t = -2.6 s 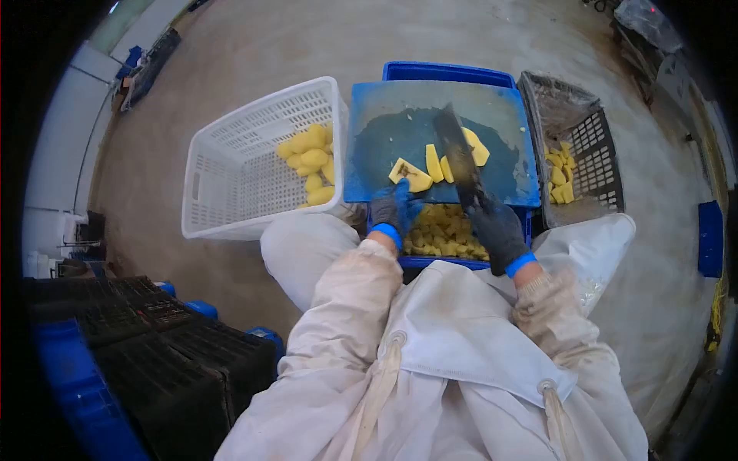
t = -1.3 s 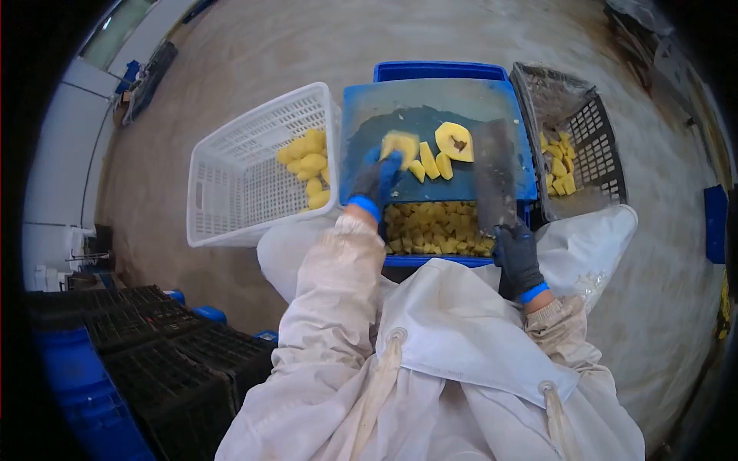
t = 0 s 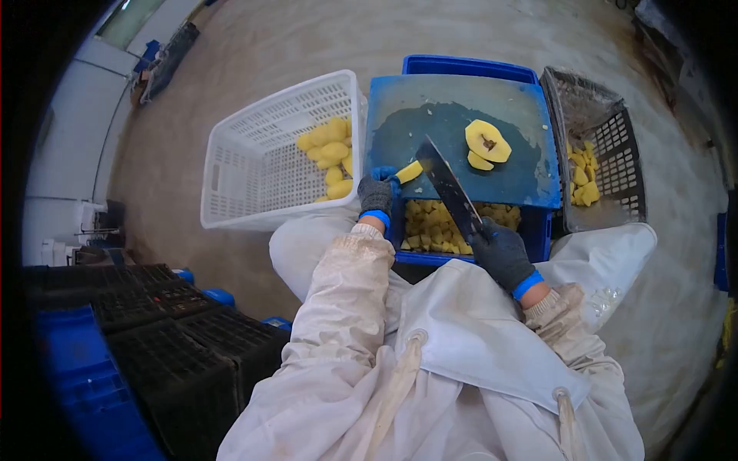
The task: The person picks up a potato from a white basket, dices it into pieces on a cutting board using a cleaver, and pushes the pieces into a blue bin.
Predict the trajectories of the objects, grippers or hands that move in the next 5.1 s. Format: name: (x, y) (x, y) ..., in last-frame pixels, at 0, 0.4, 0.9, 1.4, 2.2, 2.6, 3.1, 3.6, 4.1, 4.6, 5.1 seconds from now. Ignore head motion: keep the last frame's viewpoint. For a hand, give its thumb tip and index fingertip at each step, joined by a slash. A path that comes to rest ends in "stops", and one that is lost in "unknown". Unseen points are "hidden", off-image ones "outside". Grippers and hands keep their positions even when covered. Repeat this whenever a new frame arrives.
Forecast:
steel cleaver: (447, 187) (430, 180) (439, 184) (419, 198) (509, 182) (511, 181) (466, 193) (438, 185) (443, 198) (446, 196) (465, 183)
left hand: (394, 178)/(393, 173) (392, 176)/(390, 172) (397, 191)/(392, 180) (396, 187)/(387, 181) (422, 169)/(400, 152) (399, 174)/(394, 162) (407, 187)/(398, 170) (416, 188)/(404, 175) (403, 177)/(399, 165) (411, 181)/(405, 171) (408, 184)/(399, 176)
right hand: (473, 233)/(478, 231) (455, 227)/(462, 224) (462, 232)/(470, 231) (450, 238)/(460, 236) (521, 235)/(521, 232) (523, 232)/(522, 226) (492, 241)/(497, 240) (473, 231)/(480, 228) (471, 239)/(475, 236) (470, 235)/(470, 236) (486, 232)/(487, 230)

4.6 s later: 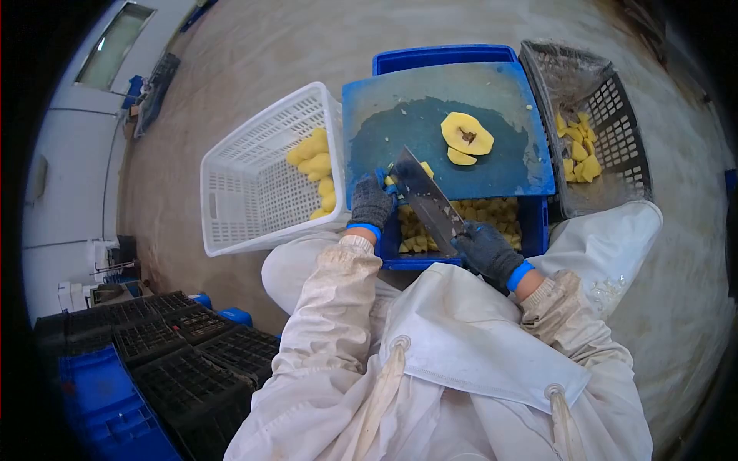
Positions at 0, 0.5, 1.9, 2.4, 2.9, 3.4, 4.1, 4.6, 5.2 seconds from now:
steel cleaver: (427, 201) (441, 186) (513, 162) (479, 166) (447, 195) (429, 187) (527, 170) (490, 189) (484, 198)
small oval potato slice: (460, 158) (460, 158) (460, 158) (460, 158) (460, 158) (460, 158) (460, 163) (460, 169) (461, 173)
left hand: (393, 187)/(385, 178) (388, 193)/(378, 186) (476, 121)/(478, 108) (404, 189)/(400, 167) (416, 187)/(407, 170) (414, 187)/(407, 168) (457, 164)/(444, 157) (456, 176)/(446, 174) (454, 184)/(446, 180)
right hand: (455, 239)/(457, 238) (470, 235)/(473, 231) (520, 215)/(518, 208) (503, 223)/(504, 208) (478, 244)/(485, 242) (463, 233)/(470, 232) (532, 231)/(530, 227) (509, 245)/(515, 244) (504, 252)/(512, 254)

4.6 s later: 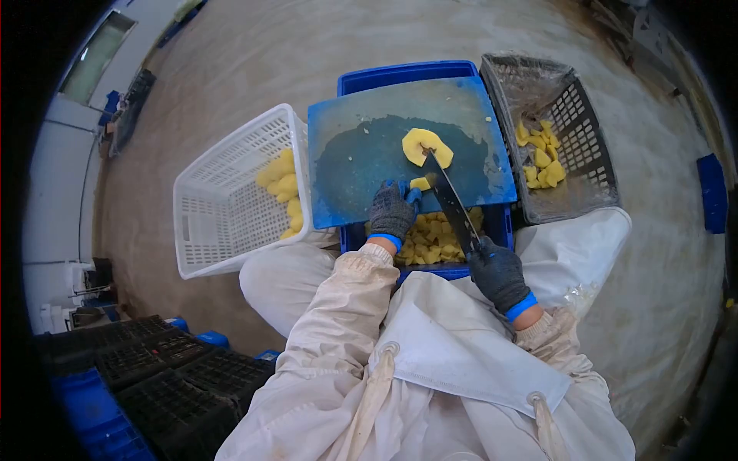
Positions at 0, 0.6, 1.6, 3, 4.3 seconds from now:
steel cleaver: (450, 201) (444, 210) (514, 185) (434, 194) (445, 170)
peeled potato half with dark core: (427, 149) (427, 149) (427, 149) (388, 176) (387, 175)
left hand: (417, 191)/(408, 189) (416, 199)/(408, 195) (459, 222)/(460, 201) (385, 164)/(382, 154) (387, 178)/(370, 153)
right hand: (472, 253)/(478, 251) (467, 260)/(475, 262) (514, 243)/(511, 238) (461, 241)/(466, 239) (463, 221)/(466, 212)

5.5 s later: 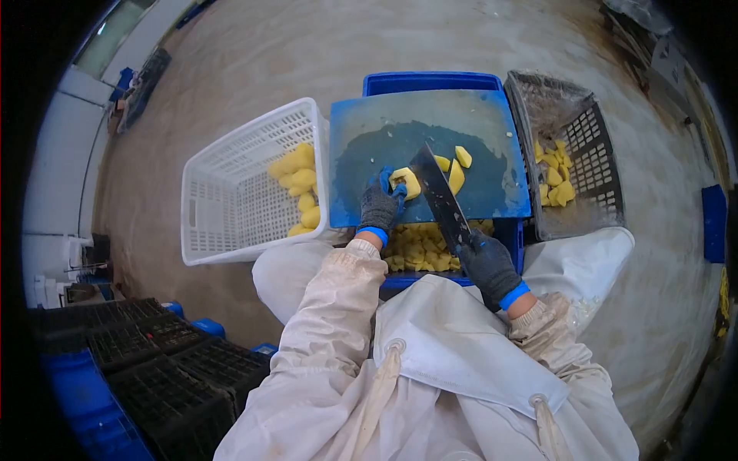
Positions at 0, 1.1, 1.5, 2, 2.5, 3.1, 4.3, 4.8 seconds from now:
steel cleaver: (441, 198) (515, 203) (512, 200) (442, 204) (417, 203) (406, 194) (429, 190) (471, 185)
peeled potato half with dark core: (405, 183) (394, 183) (406, 180) (399, 193) (396, 192) (392, 196) (410, 185) (419, 184)
left hand: (402, 187)/(389, 170) (404, 199)/(385, 157) (416, 200)/(395, 152) (409, 209)/(386, 169) (403, 209)/(382, 177) (401, 208)/(379, 180) (409, 188)/(397, 184) (411, 183)/(424, 163)
right hand: (460, 243)/(466, 241) (509, 244)/(507, 240) (507, 242)/(504, 238) (467, 252)/(469, 246) (451, 252)/(458, 245) (438, 241)/(443, 237) (458, 234)/(464, 230) (486, 241)/(488, 232)

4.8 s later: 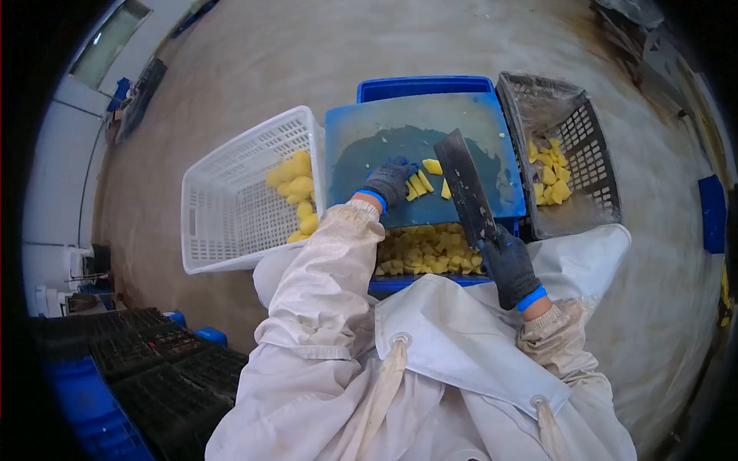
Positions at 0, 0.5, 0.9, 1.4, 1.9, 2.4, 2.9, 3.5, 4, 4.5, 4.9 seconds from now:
steel cleaver: (465, 187) (458, 204) (448, 201) (442, 201) (488, 197) (475, 201) (450, 209) (517, 196) (482, 200) (472, 185) (510, 200)
peeled potato half with dark core: (414, 188) (420, 196) (424, 191) (419, 187) (431, 190) hidden hidden hidden hidden hidden hidden
long potato wedge: (446, 189) (446, 189) (446, 189) (446, 189) (446, 189) (446, 189) (446, 189) (454, 177) (455, 180) (453, 175) (461, 189)
left hand: (406, 187)/(419, 167) (413, 204)/(402, 184) (423, 197)/(410, 178) (427, 195)/(414, 180) (432, 199)/(421, 183) (431, 186)/(428, 169) (429, 201)/(423, 188) (467, 185)/(444, 175) (455, 189)/(445, 188) (456, 188)/(447, 190) (455, 180)/(467, 173)
right hand: (481, 241)/(483, 232) (473, 252)/(476, 249) (469, 249)/(474, 246) (470, 246)/(473, 243) (498, 249)/(499, 242) (487, 250)/(488, 247) (466, 260)/(473, 257) (515, 246)/(512, 242) (493, 247)/(495, 246) (482, 243)/(484, 241) (512, 253)/(511, 249)

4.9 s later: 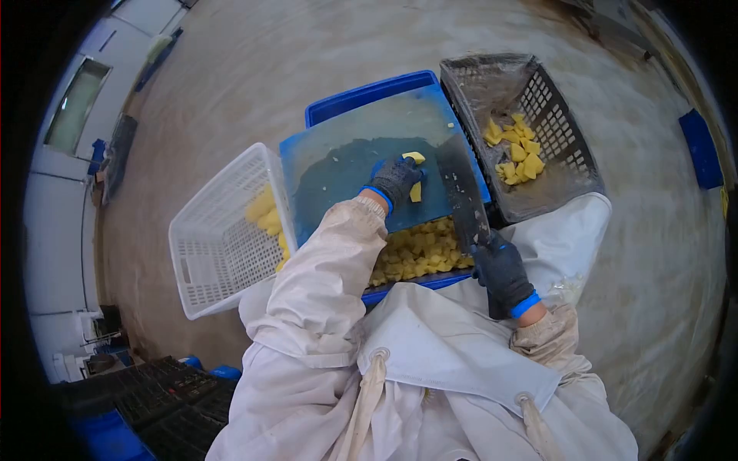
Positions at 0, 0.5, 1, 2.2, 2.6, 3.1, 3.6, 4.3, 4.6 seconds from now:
steel cleaver: (462, 192) (441, 209) (424, 214) (461, 191) (394, 211) (424, 203) (480, 166) (403, 221) (401, 222)
long potato wedge: (416, 191) (412, 198) (403, 203) hidden hidden hidden hidden hidden hidden
small potato wedge: (387, 170) (387, 170) (387, 170) (380, 195) (375, 202) (379, 199) hidden hidden hidden
small potato wedge: (414, 157) (414, 157) (414, 157) (414, 157) (414, 157) (417, 158) (420, 159) (381, 205) (381, 205)
left hand: (408, 184)/(419, 173) (408, 210)/(398, 195) (401, 214)/(394, 203) (384, 204)/(378, 191) (373, 210)/(365, 201) (375, 200)/(370, 183) (416, 157)/(419, 139) (375, 215)/(366, 203) (376, 214)/(367, 207)
right hand: (475, 246)/(475, 242) (465, 259)/(470, 255) (450, 265)/(459, 261) (474, 246)/(472, 243) (432, 252)/(438, 244) (453, 251)/(451, 245) (481, 217)/(481, 214) (433, 262)/(439, 258) (432, 265)/(437, 260)

